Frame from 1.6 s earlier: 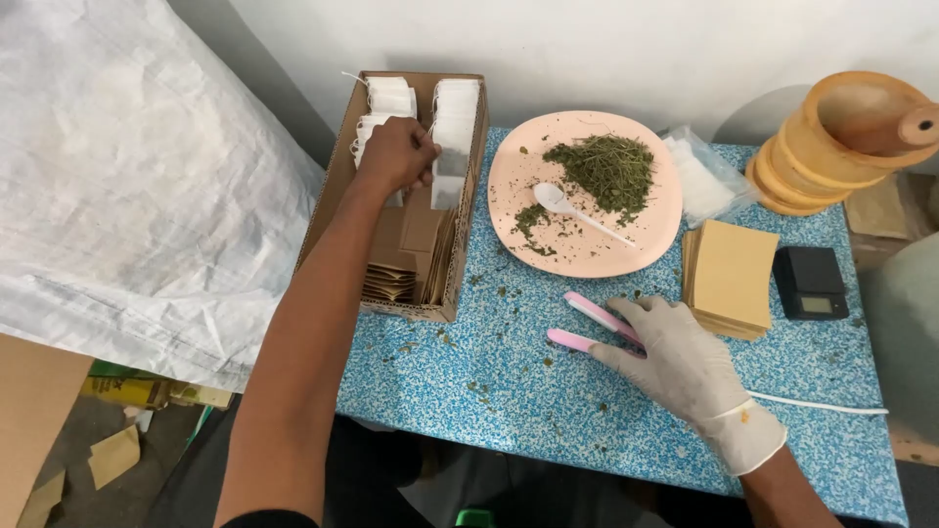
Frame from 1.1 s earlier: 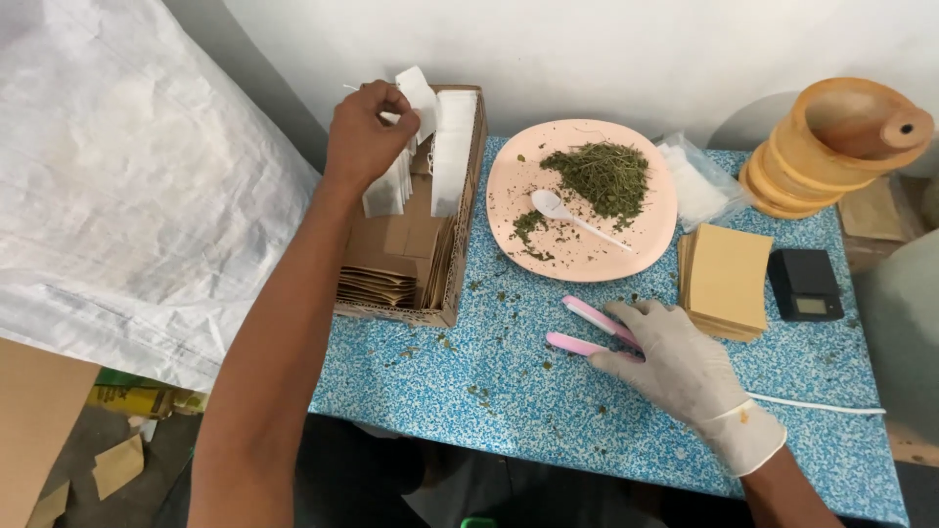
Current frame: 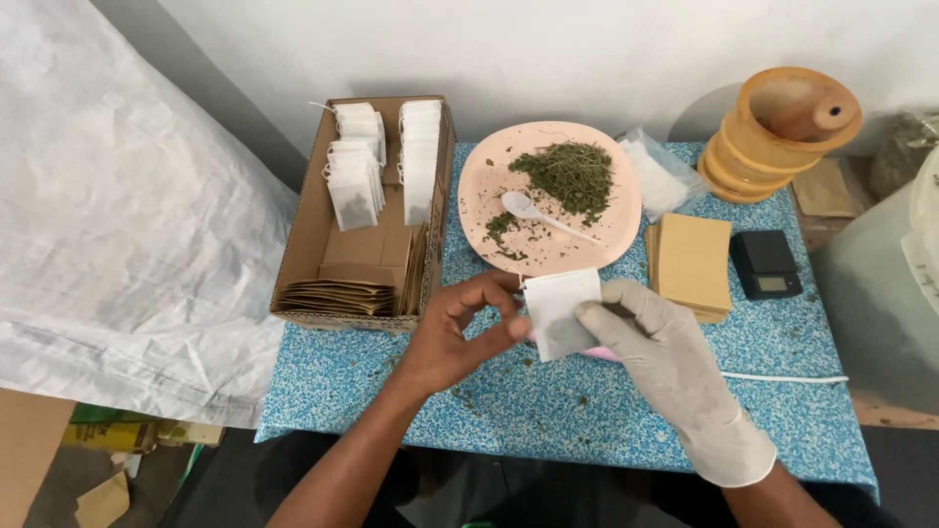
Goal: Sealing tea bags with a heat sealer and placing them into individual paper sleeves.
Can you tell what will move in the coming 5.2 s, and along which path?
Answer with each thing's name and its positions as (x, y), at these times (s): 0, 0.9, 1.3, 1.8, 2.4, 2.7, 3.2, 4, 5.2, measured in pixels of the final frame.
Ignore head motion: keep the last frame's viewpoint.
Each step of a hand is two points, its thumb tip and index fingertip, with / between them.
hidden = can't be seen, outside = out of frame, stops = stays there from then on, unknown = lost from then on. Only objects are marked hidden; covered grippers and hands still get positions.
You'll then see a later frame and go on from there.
white tea bag: (563, 314) (526, 309) (509, 307) (513, 309) (534, 331) (545, 329) (545, 352) (546, 355) (537, 330)
pink heat sealer: (602, 352) (602, 352) (577, 331) (584, 327) (602, 336) (586, 339) (576, 338) (572, 336) (566, 341)
left hand: (522, 326)/(510, 327) (508, 318)/(496, 261) (495, 314)/(489, 257) (499, 317)/(495, 257) (519, 344)/(524, 285) (529, 352)/(535, 293) (524, 355)/(535, 293) (531, 355)/(531, 285) (534, 361)/(524, 275)
right hand: (555, 313)/(552, 315) (576, 311)/(564, 297) (574, 365)/(597, 309) (587, 357)/(592, 315) (619, 368)/(601, 322) (599, 369)/(585, 327) (588, 363)/(573, 327) (588, 358)/(571, 320) (579, 367)/(566, 331)

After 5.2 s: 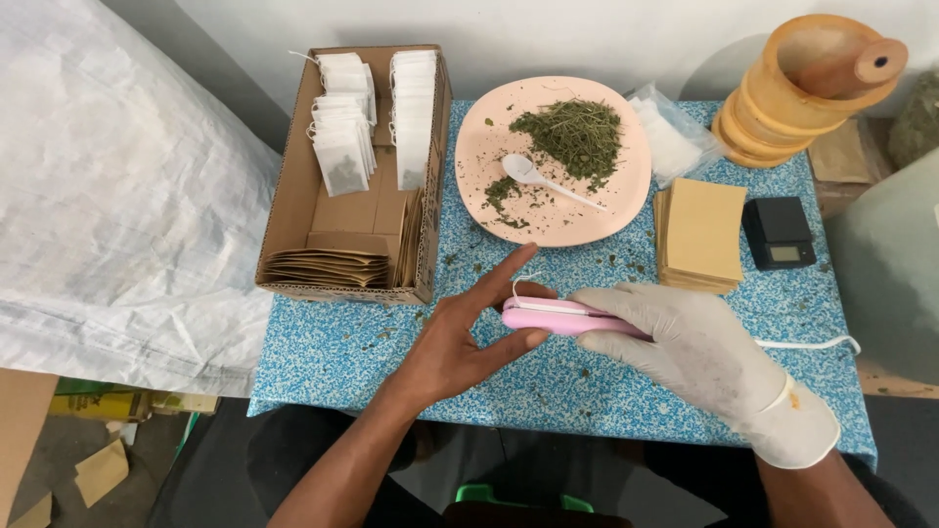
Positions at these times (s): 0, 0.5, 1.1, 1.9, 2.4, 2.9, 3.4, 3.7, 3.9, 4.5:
pink heat sealer: (574, 317) (574, 315) (567, 309) (575, 293) (568, 296) (566, 293) (569, 289) (570, 289) (567, 290) (571, 281)
left hand: (539, 339)/(529, 245) (537, 337)/(534, 257) (533, 327)/(524, 240) (526, 316)/(524, 275) (527, 306)/(533, 305) (527, 307)/(530, 312) (519, 301)/(534, 304) (527, 308)/(536, 294) (527, 308)/(535, 303) (531, 296)/(532, 297)
right hand: (584, 342)/(571, 304) (577, 340)/(574, 302) (566, 330)/(569, 298) (579, 314)/(569, 275) (564, 315)/(559, 292) (557, 313)/(548, 301) (564, 306)/(556, 302) (559, 299)/(553, 303) (559, 301)/(553, 306) (569, 297)/(564, 288)

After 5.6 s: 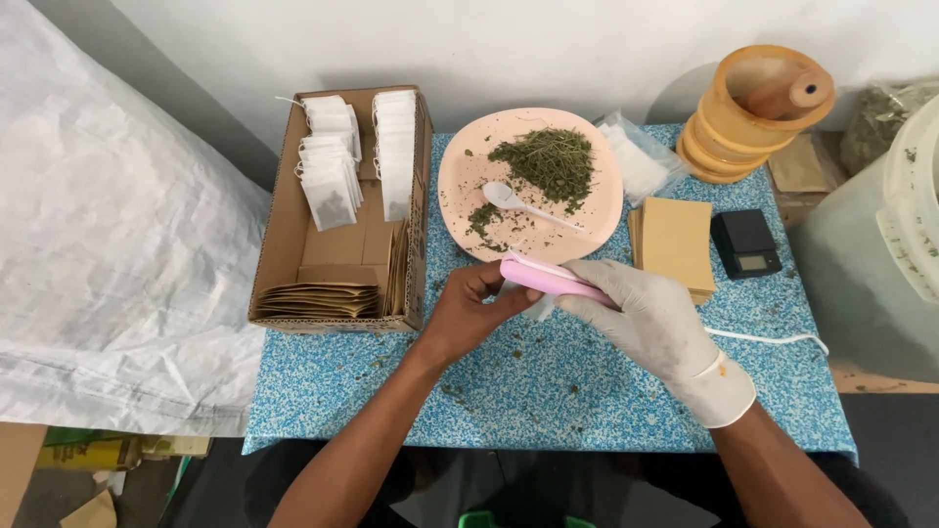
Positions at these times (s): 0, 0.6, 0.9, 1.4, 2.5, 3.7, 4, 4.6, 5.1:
left hand: (544, 295)/(548, 276) (546, 296)/(550, 276) (529, 288)/(537, 288) (525, 280)/(539, 293) (532, 297)/(534, 302) (540, 310)/(545, 292) (546, 319)/(551, 290) (540, 313)/(544, 289) (530, 298)/(541, 295)
right hand: (561, 301)/(561, 269) (567, 301)/(569, 267) (572, 298)/(575, 262) (575, 297)/(576, 263) (564, 304)/(559, 283) (555, 303)/(550, 291) (556, 303)/(553, 291) (565, 300)/(562, 291) (562, 297)/(562, 291)

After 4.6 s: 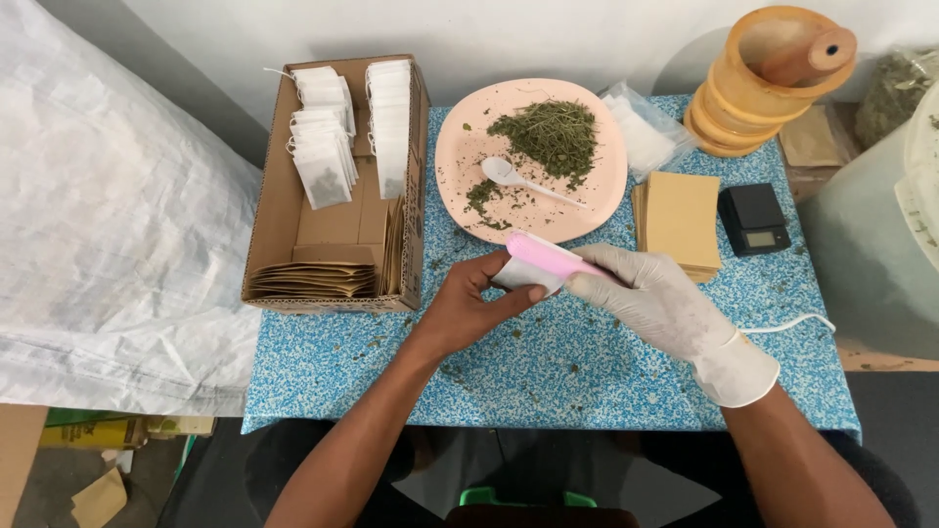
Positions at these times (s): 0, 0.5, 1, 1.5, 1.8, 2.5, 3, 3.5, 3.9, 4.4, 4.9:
left hand: (540, 293)/(545, 268) (530, 278)/(541, 274) (514, 265)/(541, 276) (519, 271)/(537, 278) (523, 274)/(535, 287) (528, 277)/(532, 294) (525, 277)/(531, 292) (527, 278)/(531, 289) (527, 279)/(529, 288) (523, 279)/(527, 287) (528, 280)/(533, 280)
right hand: (566, 280)/(563, 270) (563, 277)/(563, 270) (563, 276)/(563, 272) (563, 280)/(559, 268) (563, 283)/(559, 268) (564, 286)/(563, 261) (566, 287)/(565, 253) stops

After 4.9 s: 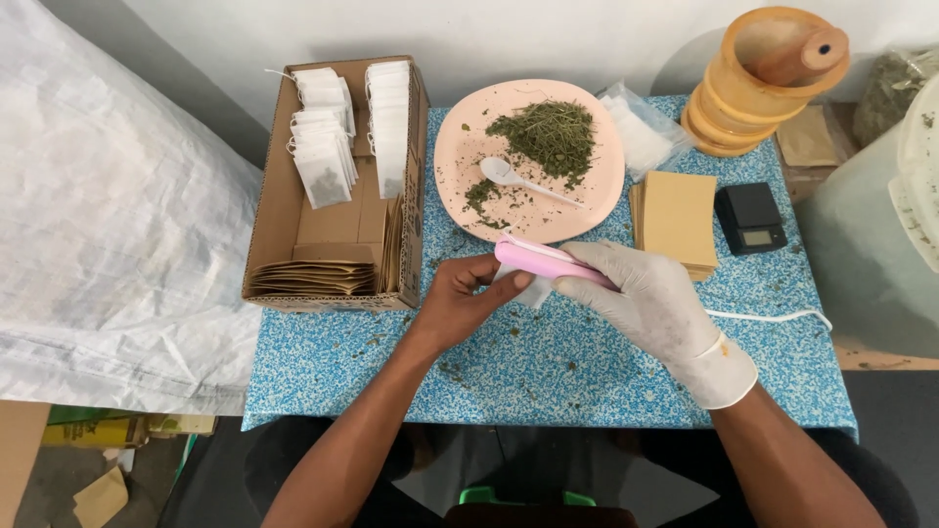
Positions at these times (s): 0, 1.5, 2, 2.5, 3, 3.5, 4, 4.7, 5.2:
white tea bag: (527, 286) (503, 245) (482, 231) (486, 235) (487, 235) (489, 237) (491, 239) stops
pink heat sealer: (560, 264) (597, 238) (586, 270) (565, 294) (565, 296) (586, 306) stops
brown paper sleeve: (679, 219) (679, 219) (679, 219) (679, 219) (679, 219) (679, 219) (679, 219) (684, 196) (688, 182)
left hand: (525, 278)/(530, 278) (502, 251)/(508, 246) (482, 231)/(493, 228) (485, 236)/(495, 238) (483, 237)/(495, 244) (488, 246)/(494, 234) (490, 246)/(496, 235) (490, 245)/(496, 233) (493, 253)/(501, 244)
right hand: (558, 284)/(557, 251) (592, 261)/(602, 209) (570, 298)/(577, 246) (558, 317)/(561, 271) (558, 320)/(560, 269) (660, 271)/(669, 222) (672, 265)/(671, 247) (714, 201)/(710, 206) (719, 210)/(718, 196)

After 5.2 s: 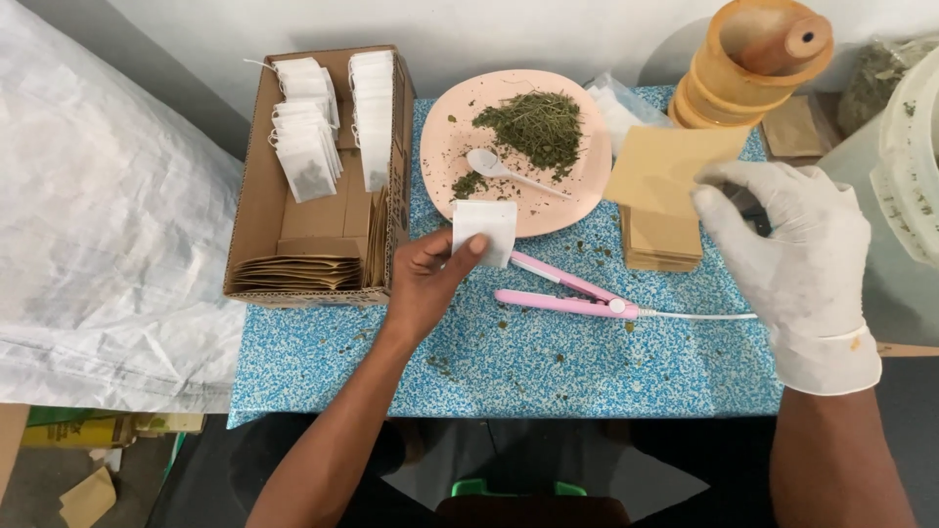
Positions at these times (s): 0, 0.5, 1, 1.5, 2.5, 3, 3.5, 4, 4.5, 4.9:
white tea bag: (483, 233) (508, 256) (513, 265) (533, 290) (522, 300) (523, 302) (521, 294) (512, 290) (579, 246) (582, 241)
brown paper sleeve: (673, 170) (576, 248) (531, 307) (534, 297) (520, 304) (521, 308) (519, 304) (518, 296) (505, 266) (521, 275)
left hand: (480, 245)/(488, 235) (500, 273)/(514, 257) (504, 276)/(523, 258) (521, 297)/(538, 274) (523, 301)/(539, 288) (526, 299)/(539, 280) (521, 291)/(533, 269) (515, 283)/(530, 271) (482, 267)/(504, 258) (484, 280)/(510, 271)
right hand: (706, 198)/(705, 185) (622, 239)/(604, 240) (575, 275)/(555, 278) (576, 267)/(565, 281) (537, 303)/(511, 261) (532, 292)/(521, 284) (542, 284)/(520, 254) (544, 288)/(504, 280) (627, 257)/(600, 252) (583, 271)/(585, 251)

